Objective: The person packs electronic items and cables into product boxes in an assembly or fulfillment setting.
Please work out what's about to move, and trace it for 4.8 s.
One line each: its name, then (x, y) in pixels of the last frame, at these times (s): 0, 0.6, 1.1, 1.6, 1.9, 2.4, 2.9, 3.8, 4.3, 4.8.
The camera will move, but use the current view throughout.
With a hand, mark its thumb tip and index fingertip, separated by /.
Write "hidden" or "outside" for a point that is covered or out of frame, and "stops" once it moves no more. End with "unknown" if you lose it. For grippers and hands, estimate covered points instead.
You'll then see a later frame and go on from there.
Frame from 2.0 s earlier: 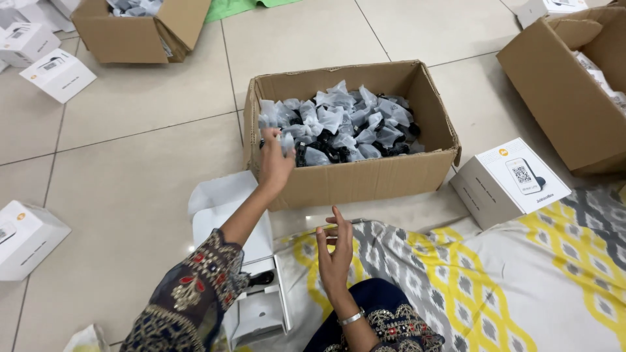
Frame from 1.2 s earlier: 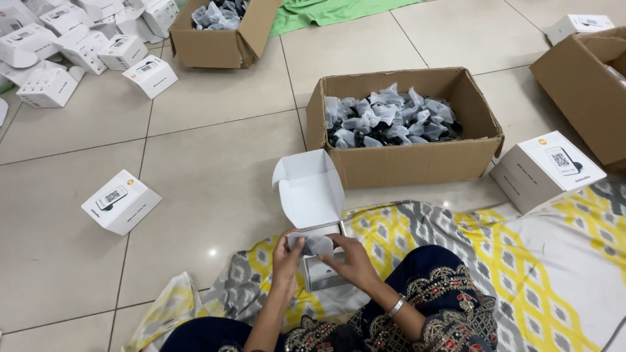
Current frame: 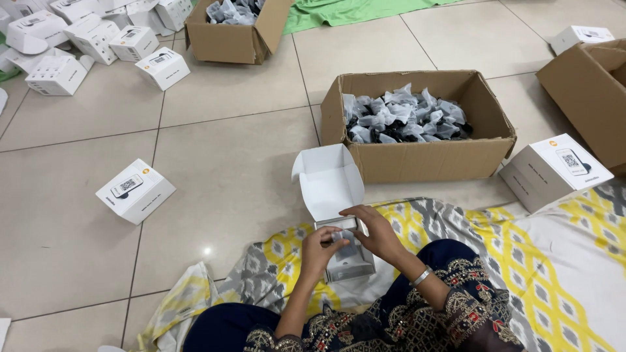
left hand: (348, 242)/(341, 231) (323, 223)/(330, 235) (326, 243)/(325, 239) (326, 252)/(326, 255) (323, 253)/(322, 241) (323, 248)/(324, 237) (323, 243)/(326, 233) (327, 242)/(309, 225) (318, 233)/(306, 220) (320, 225)/(307, 211)
right hand: (353, 233)/(344, 215) (341, 232)/(337, 225) (343, 253)/(338, 232) (345, 250)/(338, 233) (344, 254)/(338, 235) (345, 253)/(338, 234) (345, 247)/(342, 228) (337, 243)/(345, 235) (352, 254)/(353, 207) (352, 248)/(350, 227)

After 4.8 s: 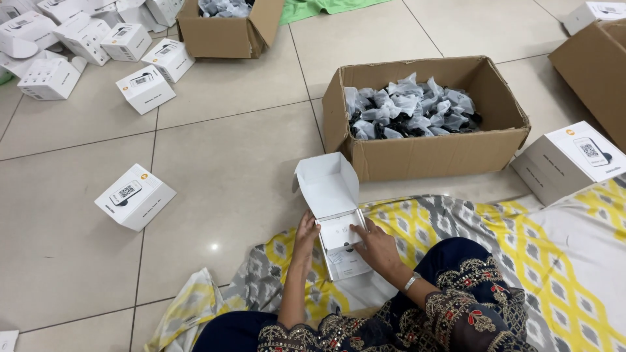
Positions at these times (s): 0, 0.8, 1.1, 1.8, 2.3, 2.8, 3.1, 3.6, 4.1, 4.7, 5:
white product box: (341, 237) (342, 238) (341, 238) (342, 242) (344, 244) (342, 242) (340, 251) (335, 244) (329, 232) (322, 219) (329, 240)
left hand: (322, 225)/(308, 210) (296, 215)/(312, 205) (288, 219)/(314, 210) (292, 221)/(318, 219) (312, 227)/(315, 222) (313, 229)/(311, 224) (328, 250)/(309, 228) (314, 244)/(306, 244) (297, 220)/(313, 220) (313, 235)/(293, 214) (325, 275)/(297, 231)
right hand: (355, 248)/(353, 226) (367, 250)/(357, 233) (378, 245)/(368, 246) (378, 243)/(370, 237) (389, 216)/(378, 229) (365, 219)/(363, 221) (359, 251)/(362, 230) (361, 232)/(356, 236) (359, 210)/(351, 212) (343, 229)/(346, 196) (355, 262)/(348, 217)

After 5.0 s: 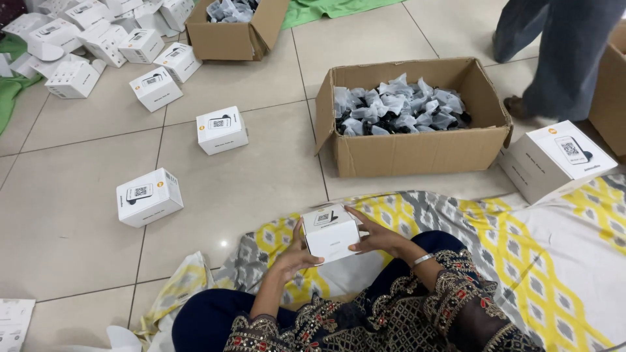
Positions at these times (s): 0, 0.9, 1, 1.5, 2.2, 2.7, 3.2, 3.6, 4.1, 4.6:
white product box: (331, 233) (488, 219) (505, 227) (576, 239) (568, 233) (568, 222) stops
white product box: (221, 130) (221, 130) (221, 130) (221, 130) (221, 130) (221, 130) (221, 130) (221, 130) (239, 132) (266, 144)
left hand: (322, 260)/(299, 220) (506, 232)/(458, 206) (528, 240)/(478, 212) (568, 206)/(532, 202) (562, 159)/(531, 158) (519, 174)/(499, 173) (331, 184)/(331, 187) (267, 181)/(252, 183) (262, 136)/(219, 130) (284, 151)/(247, 150)
right hand: (350, 249)/(346, 207) (564, 223)/(537, 219) (582, 237)/(551, 238) outside (625, 233)/outside (612, 217)/outside (362, 213)/(358, 191) (300, 216)/(290, 182) (310, 224)/(293, 183) (304, 216)/(287, 177)

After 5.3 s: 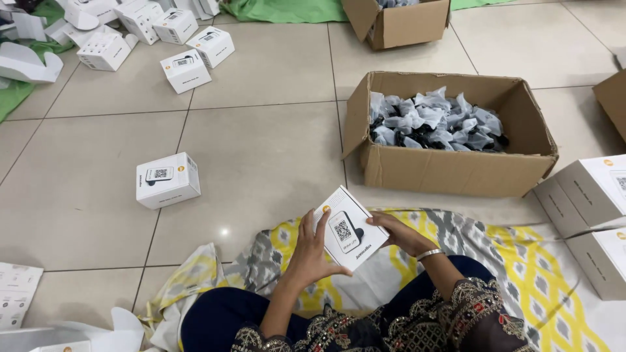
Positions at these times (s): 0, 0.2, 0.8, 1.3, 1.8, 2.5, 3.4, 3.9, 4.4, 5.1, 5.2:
white product box: (347, 230) (352, 253) (347, 239) (360, 244) (375, 238) (375, 238) (370, 231) (362, 231) (348, 237) (342, 235) (342, 235)
left hand: (350, 273)/(325, 208) (331, 237)/(319, 224) (326, 228)/(320, 225) (318, 223)/(324, 226) (362, 267)/(332, 213) (351, 250)/(341, 242) (323, 223)/(351, 237) (306, 215)/(325, 206) (332, 231)/(317, 219) (332, 254)/(313, 224) (333, 254)/(313, 225)
right hand: (370, 217)/(361, 218) (377, 228)/(367, 236) (370, 244)/(370, 243) (392, 240)/(388, 245) (389, 235)/(381, 233) (368, 266)/(365, 247) (362, 258)/(360, 237) (376, 269)/(364, 252) (352, 279)/(344, 276) (348, 264)/(342, 244) (351, 263)/(334, 228)

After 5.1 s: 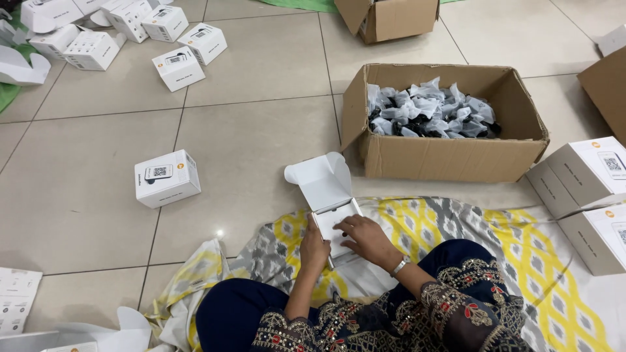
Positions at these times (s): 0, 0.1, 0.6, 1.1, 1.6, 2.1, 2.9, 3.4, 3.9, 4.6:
plastic-wrapped power adapter: hidden hidden hidden hidden hidden hidden hidden hidden (372, 97) (360, 224)
coiled black cable: hidden hidden hidden hidden hidden hidden hidden hidden (379, 104) (345, 220)
left hand: (327, 241)/(307, 212) (327, 241)/(307, 213) (330, 239)/(314, 211) (333, 241)/(317, 213) (337, 227)/(321, 217) (328, 232)/(311, 212) (383, 128)/(376, 122) (370, 114)/(367, 100) (375, 119)/(378, 109) (367, 218)/(363, 217)
right hand: (342, 248)/(336, 229) (345, 247)/(328, 214) (347, 236)/(336, 206) (346, 240)/(331, 208) (350, 245)/(346, 234) (346, 253)/(341, 239) (412, 184)/(408, 177) (420, 181)/(413, 175) (417, 181)/(407, 177) (374, 214)/(352, 219)

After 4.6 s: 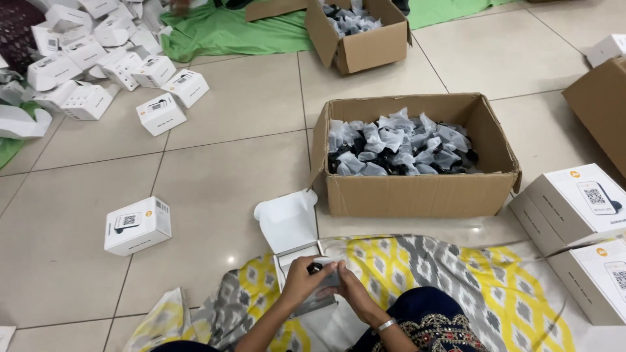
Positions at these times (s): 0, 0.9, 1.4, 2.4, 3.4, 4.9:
plastic-wrapped power adapter: (329, 272) (340, 277) (338, 286) (322, 284) (308, 276) (306, 271)
coiled black cable: (314, 268) (270, 260) (302, 273) (289, 284) hidden hidden
left hand: (334, 265)/(332, 264) (276, 260)/(275, 251) (302, 285)/(318, 257) (322, 281)/(320, 271) (302, 293)/(298, 274) (308, 280)/(299, 265)
right hand: (342, 260)/(322, 266) (346, 288)/(337, 280) (334, 301)/(332, 286) (319, 294)/(335, 278) (318, 285)/(311, 263) (308, 287)/(314, 270)

